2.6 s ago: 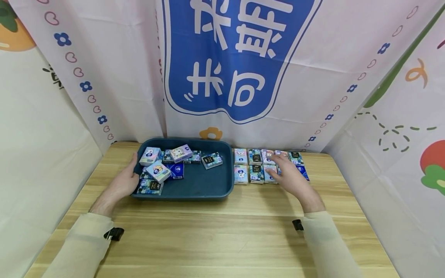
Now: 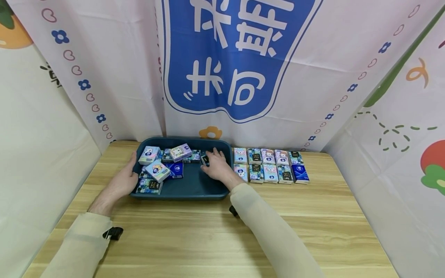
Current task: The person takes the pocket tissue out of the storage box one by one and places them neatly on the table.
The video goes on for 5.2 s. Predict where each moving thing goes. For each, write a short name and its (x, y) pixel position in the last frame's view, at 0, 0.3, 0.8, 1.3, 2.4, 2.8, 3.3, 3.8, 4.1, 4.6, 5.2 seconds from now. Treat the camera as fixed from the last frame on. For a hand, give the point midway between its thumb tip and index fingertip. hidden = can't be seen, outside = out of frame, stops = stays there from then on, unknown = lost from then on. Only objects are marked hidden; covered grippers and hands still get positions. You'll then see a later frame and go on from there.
black and teal floral tissue pack: (209, 160) (209, 161) (207, 170) (207, 171) (208, 174) (206, 176) (208, 170) (220, 170) (230, 172) (242, 179) (246, 190)
right hand: (198, 158) (198, 160) (197, 169) (197, 170) (198, 172) (200, 171) (206, 167) (219, 167) (228, 169) (241, 176) (244, 187)

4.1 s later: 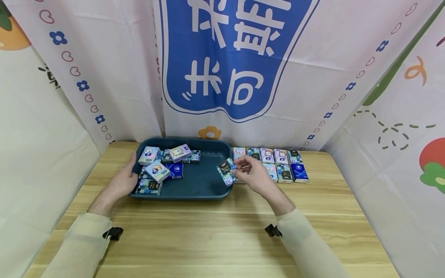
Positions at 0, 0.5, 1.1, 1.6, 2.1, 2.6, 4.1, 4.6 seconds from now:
black and teal floral tissue pack: (229, 171) (241, 178) (245, 189) (244, 195) (241, 195) stops
right hand: (227, 168) (240, 175) (244, 186) (242, 192) (240, 194) (240, 188) (183, 171) (169, 169)

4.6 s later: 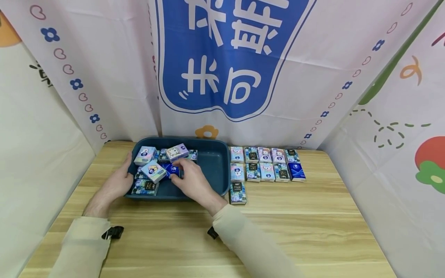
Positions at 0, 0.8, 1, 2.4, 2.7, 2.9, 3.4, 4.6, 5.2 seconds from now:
light blue tissue pack: (154, 171) (153, 169) (152, 169) (177, 168) (190, 167) (197, 167) (219, 166) (252, 178) (256, 188)
right hand: (166, 169) (147, 171) (145, 172) (170, 170) (183, 169) (190, 168) (211, 167) (245, 181) (247, 189)

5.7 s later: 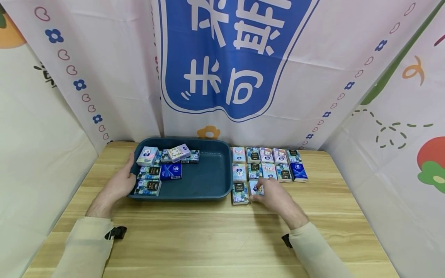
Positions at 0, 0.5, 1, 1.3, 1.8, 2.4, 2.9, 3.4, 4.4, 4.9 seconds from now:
dark blue tissue pack: (171, 171) (171, 171) (171, 171) (171, 171) (171, 171) (171, 171) (171, 171) (173, 172) (189, 171) (206, 167)
right hand: (247, 193) (248, 186) (231, 170) (216, 165) (190, 164) (172, 167) (168, 172) (173, 177) (184, 173) (202, 170)

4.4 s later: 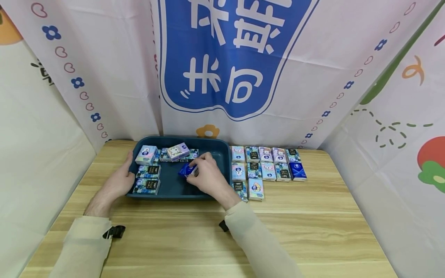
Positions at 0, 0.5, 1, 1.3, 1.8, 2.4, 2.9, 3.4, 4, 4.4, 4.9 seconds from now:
dark blue tissue pack: (188, 170) (206, 167) (225, 166) (236, 167) (253, 169) (271, 174) (275, 182) (275, 185) (272, 189) stops
right hand: (183, 172) (201, 169) (220, 169) (230, 169) (247, 171) (263, 177) (267, 184) (268, 190) (264, 195) (262, 188) (240, 170)

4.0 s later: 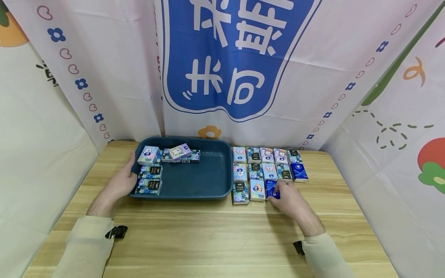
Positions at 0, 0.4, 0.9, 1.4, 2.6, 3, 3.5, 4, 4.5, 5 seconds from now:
lavender tissue pack: (180, 151) (180, 151) (180, 151) (180, 151) (180, 151) (179, 151) (178, 152) (179, 153) (181, 154) (179, 160)
right hand: (265, 196) (264, 188) (241, 171) (212, 162) (176, 157) (167, 159) (168, 161) (171, 157) (168, 160) (170, 161)

